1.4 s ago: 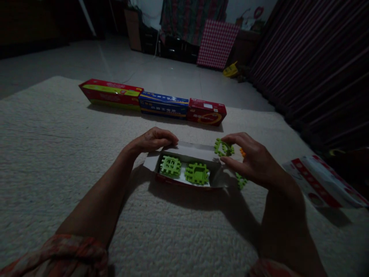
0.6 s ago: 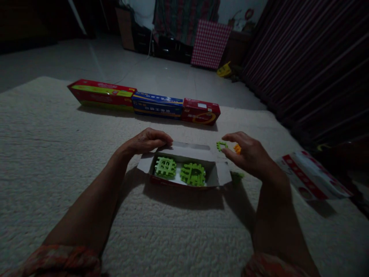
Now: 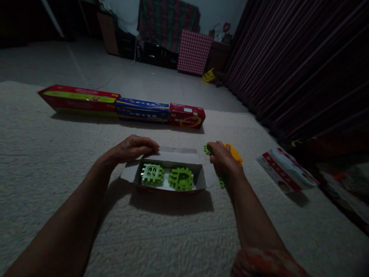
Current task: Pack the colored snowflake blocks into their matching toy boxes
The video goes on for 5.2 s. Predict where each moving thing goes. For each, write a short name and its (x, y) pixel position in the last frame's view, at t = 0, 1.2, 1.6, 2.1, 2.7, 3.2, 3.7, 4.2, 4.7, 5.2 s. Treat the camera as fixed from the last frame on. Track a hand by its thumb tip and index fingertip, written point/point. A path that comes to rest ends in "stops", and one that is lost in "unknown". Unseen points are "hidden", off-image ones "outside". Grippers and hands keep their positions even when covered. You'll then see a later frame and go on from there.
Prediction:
green snowflake block: (209, 149) (153, 172) stops
green snowflake block: (223, 180) (223, 180) (223, 180) (227, 184) (225, 184) (202, 176) (181, 175) stops
left hand: (152, 151)/(158, 151) (149, 151)/(157, 151) (150, 151)/(156, 150) (153, 154)/(157, 152) (151, 153)/(157, 151) (150, 152)/(156, 151) (150, 152)/(157, 152) (141, 135)/(145, 128) (137, 151)/(136, 139) (141, 152)/(140, 143)
right hand: (214, 157)/(206, 150) (164, 173)/(157, 157) (224, 169)/(216, 161) (235, 191)/(222, 176) (230, 189)/(218, 182) (199, 182)/(191, 171) (188, 180)/(182, 167) (208, 155)/(208, 147) (212, 167)/(206, 158) (197, 171)/(200, 155)

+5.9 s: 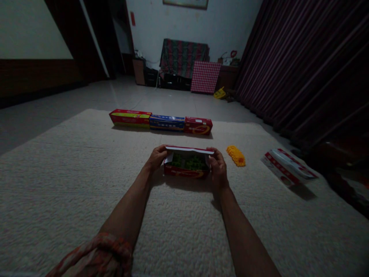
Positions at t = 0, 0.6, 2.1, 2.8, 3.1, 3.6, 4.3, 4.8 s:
left hand: (172, 152)/(173, 149) (165, 149)/(169, 144) (169, 155)/(171, 150) (170, 156)/(171, 153) (170, 157)/(171, 154) (171, 158)/(175, 151) (174, 158)/(177, 152) (174, 158)/(177, 152)
right hand: (209, 157)/(209, 149) (207, 157)/(207, 157) (206, 161)/(204, 159) (205, 163)/(203, 161) (205, 163)/(202, 161) (205, 165)/(202, 161) (200, 166)/(198, 162) (188, 171)/(183, 164)

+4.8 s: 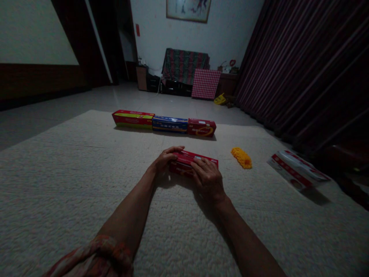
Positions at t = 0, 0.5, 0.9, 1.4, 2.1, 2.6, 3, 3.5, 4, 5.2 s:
red toy box with yellow swirl: (191, 164) (189, 164) (189, 163) (192, 163) (238, 131) (226, 131) (230, 132) stops
white and red toy box: (298, 170) (298, 170) (298, 170) (298, 170) (298, 170) (298, 170) (298, 170) (298, 170) (295, 168) (193, 171)
left hand: (178, 158)/(181, 152) (177, 151)/(180, 145) (177, 153)/(179, 146) (178, 154)/(180, 147) (189, 146)/(188, 145) (190, 147)/(188, 146) (190, 148)/(188, 146) (188, 150)/(187, 147) unknown
right hand: (194, 171)/(188, 163) (199, 169)/(199, 158) (192, 172)/(195, 156) (191, 172)/(189, 156) (238, 133)/(237, 123) (231, 133)/(225, 126) (242, 139)/(238, 132) (273, 152)/(270, 145) (277, 161)/(287, 152) (206, 179)/(198, 166)

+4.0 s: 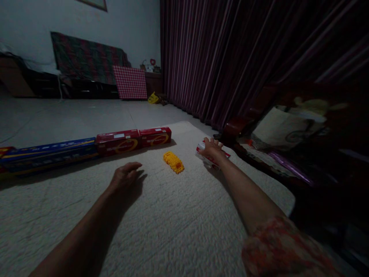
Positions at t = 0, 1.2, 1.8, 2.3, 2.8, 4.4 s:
white and red toy box: (212, 154) (75, 257) (63, 271) (80, 254) (82, 261) (98, 226)
right hand: (200, 152)/(205, 141) (115, 244)/(100, 225) (109, 248)/(87, 235) (127, 235)/(112, 216) (114, 211)/(119, 206) (124, 201)/(120, 188)

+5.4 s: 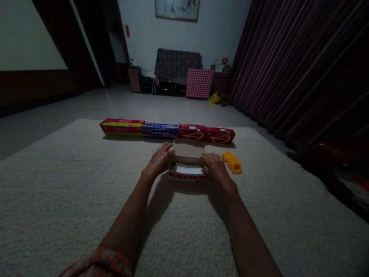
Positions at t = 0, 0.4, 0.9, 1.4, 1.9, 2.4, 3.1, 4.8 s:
white and red toy box: (188, 168) (188, 168) (188, 168) (192, 159) stops
yellow snowflake block: hidden hidden hidden hidden hidden hidden (240, 161) (185, 160)
left hand: (168, 157)/(175, 154) (174, 160)/(182, 160) unknown
right hand: (206, 164)/(197, 160) (204, 163)/(199, 158) (204, 163)/(199, 160) (207, 153)/(202, 152) (220, 148)/(217, 149) unknown

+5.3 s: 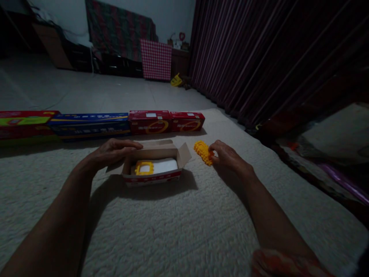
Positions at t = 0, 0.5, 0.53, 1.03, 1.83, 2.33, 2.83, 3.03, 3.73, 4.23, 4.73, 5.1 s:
yellow snowflake block: (210, 156) (214, 153) (214, 150) (161, 158) (166, 164) stops
yellow snowflake block: hidden hidden hidden hidden hidden (209, 156) (208, 156) (211, 154) (144, 165) (145, 168) stops
right hand: (214, 156)/(209, 153) (215, 148)/(212, 147) (215, 146)/(213, 145) (164, 150)/(164, 151) (185, 142)/(183, 143) (213, 153)/(209, 150) (211, 154)/(209, 152) (213, 149)/(211, 148) (150, 154)/(150, 155) (152, 149)/(154, 149) (212, 148)/(209, 146) (212, 149)/(207, 145)

